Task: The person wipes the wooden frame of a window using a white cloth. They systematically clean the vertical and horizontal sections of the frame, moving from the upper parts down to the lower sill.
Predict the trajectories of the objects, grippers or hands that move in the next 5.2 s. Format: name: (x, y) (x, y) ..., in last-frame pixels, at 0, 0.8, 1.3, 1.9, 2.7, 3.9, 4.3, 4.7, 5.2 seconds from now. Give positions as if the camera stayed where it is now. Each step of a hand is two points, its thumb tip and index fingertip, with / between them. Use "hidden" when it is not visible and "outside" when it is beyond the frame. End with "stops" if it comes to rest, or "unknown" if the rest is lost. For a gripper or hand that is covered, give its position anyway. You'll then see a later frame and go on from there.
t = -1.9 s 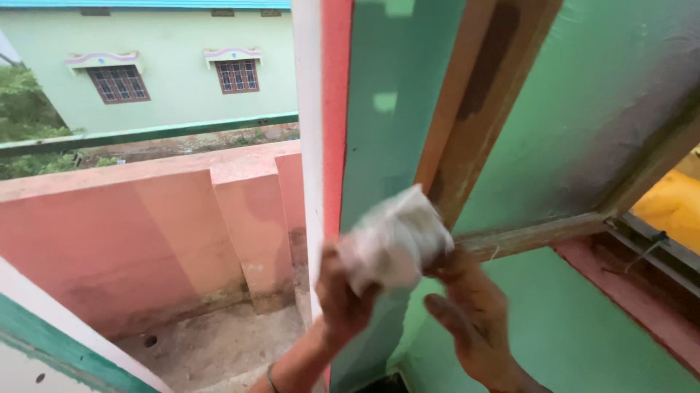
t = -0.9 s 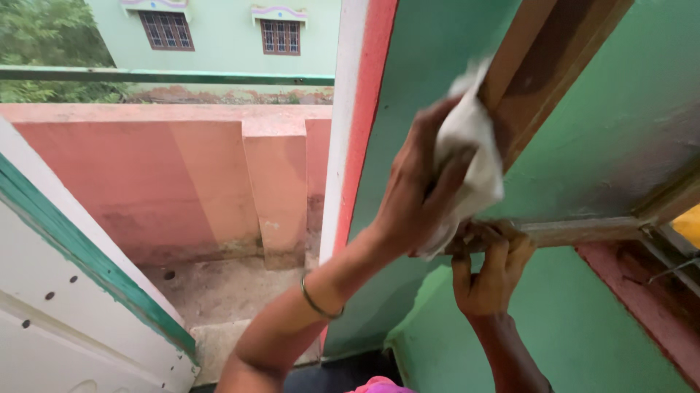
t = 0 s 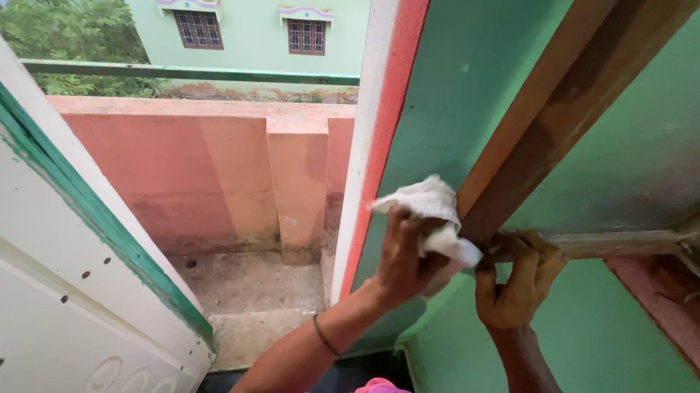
white cloth: (432, 218) (424, 272) (645, 146) (496, 231) (544, 205) (469, 160) (477, 163) (450, 235) (445, 278)
wood-framed frosted glass window shutter: (602, 131) (615, 106) (615, 106) (620, 112) (622, 97) (646, 117) (622, 132) (618, 136) (606, 135)
left hand: (453, 246)/(439, 212) (424, 273)/(415, 238) (456, 231)/(459, 183) (428, 200)/(460, 199) (440, 208)/(457, 199) (476, 195)/(454, 141) (473, 187)/(472, 141) (451, 247)/(441, 219) (449, 296)/(444, 264)
right hand: (488, 256)/(502, 240) (457, 296)/(503, 263) (480, 236)/(511, 208) (479, 261)/(484, 236) (517, 231)/(541, 209) (498, 246)/(508, 233) (503, 250)/(508, 240) (511, 264)/(513, 249) (508, 267)/(522, 252)

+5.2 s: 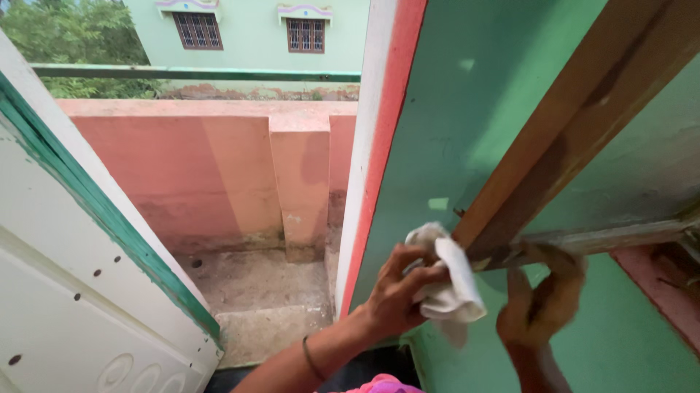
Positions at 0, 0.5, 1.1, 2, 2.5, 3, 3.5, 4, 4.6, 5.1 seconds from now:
white cloth: (448, 281) (570, 259) (469, 245) (463, 212) (481, 301) (499, 131) (499, 132) (465, 128) (460, 179) (426, 136)
wood-framed frosted glass window shutter: (612, 136) (615, 143) (594, 132) (588, 132) (599, 125) (604, 134) (573, 165) (585, 158) stops
left hand: (453, 299)/(448, 267) (425, 285)/(444, 221) (431, 202)/(457, 203) (447, 227)/(460, 206) (457, 337)/(455, 290) (494, 173)/(484, 120) (482, 187)/(476, 140) (462, 171)/(445, 124) (456, 223)/(445, 173) (432, 189)/(404, 140)
right hand: (513, 269)/(526, 253) (474, 251)/(496, 231) (472, 265)/(490, 254) (462, 232)/(472, 218) (462, 312)/(487, 278) (488, 255)/(512, 232) (473, 265)/(507, 244) (473, 269)/(509, 250) (471, 270)/(499, 250) (469, 272)/(495, 251)

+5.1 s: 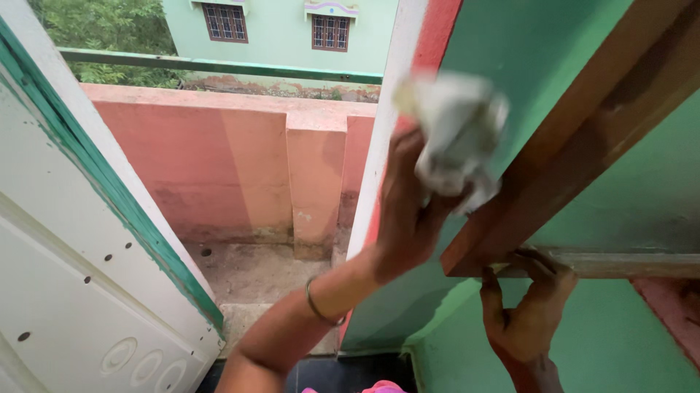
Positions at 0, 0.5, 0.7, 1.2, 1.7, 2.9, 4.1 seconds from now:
white cloth: (454, 133) (468, 209) (449, 212) (456, 233) (440, 243) (501, 269) (504, 298)
wood-framed frosted glass window shutter: (618, 164) (617, 160) (606, 169) (616, 169) (621, 159) (611, 147) (613, 158)
left hand: (457, 187)/(431, 136) (472, 242)/(457, 195) (455, 235)/(439, 199) (446, 261)/(446, 234) (436, 248)/(434, 237) (464, 234)/(482, 204) (485, 236)/(484, 203)
right hand: (487, 275)/(516, 255) (490, 277)/(517, 256) (493, 276)/(524, 258) (495, 277)/(522, 259) (493, 282)/(537, 267) (474, 278)/(499, 259) (498, 292)/(531, 281)

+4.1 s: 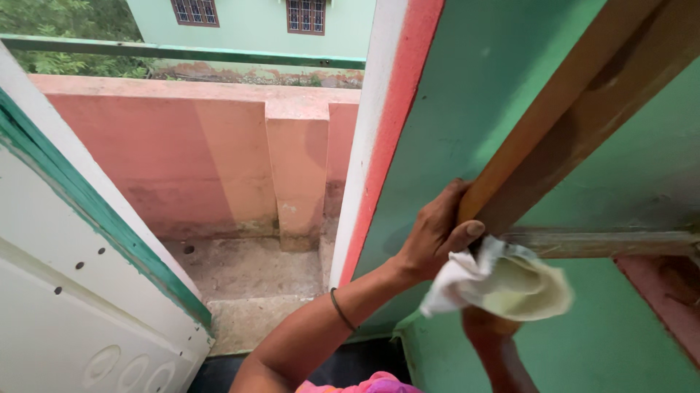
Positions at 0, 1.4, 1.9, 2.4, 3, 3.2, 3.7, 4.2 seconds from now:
white cloth: (498, 282) (558, 241) (606, 207) outside (502, 274) (479, 168) (503, 213) (482, 221)
wood-framed frosted glass window shutter: (612, 136) (673, 124) (659, 128) outside (616, 134) (610, 137) (623, 167) (607, 176)
left hand: (480, 222)/(477, 187) (450, 200)/(457, 171) (459, 196)/(462, 165) (483, 209)/(483, 174) (478, 303)/(472, 266) (438, 195)/(435, 162) (468, 203)/(473, 190) (459, 234)/(456, 209)
right hand: (492, 276)/(524, 263) (594, 238)/(564, 226) (570, 238)/(585, 217) (649, 234)/(686, 210) (487, 293)/(486, 266) (536, 280)/(532, 263) (521, 267)/(544, 248) (503, 265)/(533, 249)

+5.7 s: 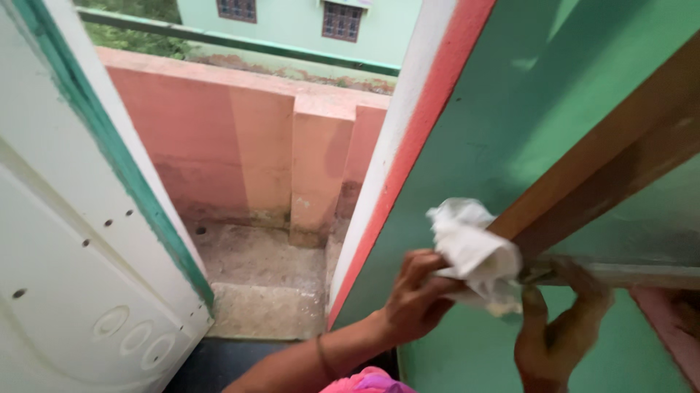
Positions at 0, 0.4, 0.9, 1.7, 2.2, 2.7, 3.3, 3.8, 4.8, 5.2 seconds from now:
white cloth: (474, 253) (489, 289) outside (458, 253) (487, 202) (496, 306) (457, 175) (621, 268) outside outside
wood-framed frosted glass window shutter: (634, 186) (674, 179) (674, 179) (669, 161) (683, 163) (669, 176) (657, 181) (647, 178) (633, 175) (648, 185)
left hand: (454, 299)/(463, 283) (432, 343)/(465, 282) (486, 281)/(512, 235) (466, 206)/(478, 178) (499, 224)/(487, 191) (468, 291)/(472, 260) (464, 227)/(448, 200) (455, 284)/(447, 233) (479, 239)/(467, 201) (483, 241)/(468, 204)
right hand: (529, 292)/(556, 268) (506, 283)/(534, 266) (526, 264)/(546, 253) (490, 269)/(498, 247) (513, 224)/(526, 201) (488, 326)/(509, 290) (486, 286)/(531, 245) (603, 300)/(635, 295) outside outside

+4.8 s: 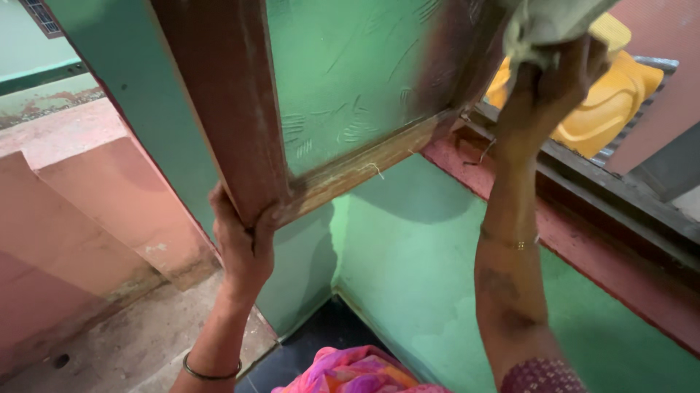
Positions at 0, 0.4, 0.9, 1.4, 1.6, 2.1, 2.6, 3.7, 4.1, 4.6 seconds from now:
white cloth: (552, 24) (494, 86) (391, 179) (319, 194) (309, 221) (197, 124) (209, 111) (345, 155) (440, 145) (354, 185)
wood-framed frosted glass window shutter: (345, 82) (350, 87) (360, 85) (328, 95) (312, 100) (312, 89) (321, 88) (337, 56) (377, 71) (373, 72)
left hand: (271, 205)/(236, 176) (274, 206)/(235, 179) (274, 206)/(240, 177) (282, 214)/(242, 177) (298, 290)/(227, 258) (187, 157)/(190, 111) (225, 165)/(180, 118) (215, 251)/(259, 170) (291, 202)/(256, 173) (272, 200)/(243, 166)
right hand: (519, 77)/(531, 54) (475, 113)/(477, 111) (369, 208)/(374, 194) (316, 235)/(316, 209) (324, 268)/(321, 233) (285, 255)/(290, 200) (282, 264)/(277, 228) (305, 209)/(305, 179) (426, 176)/(430, 144) (343, 223)/(349, 197)

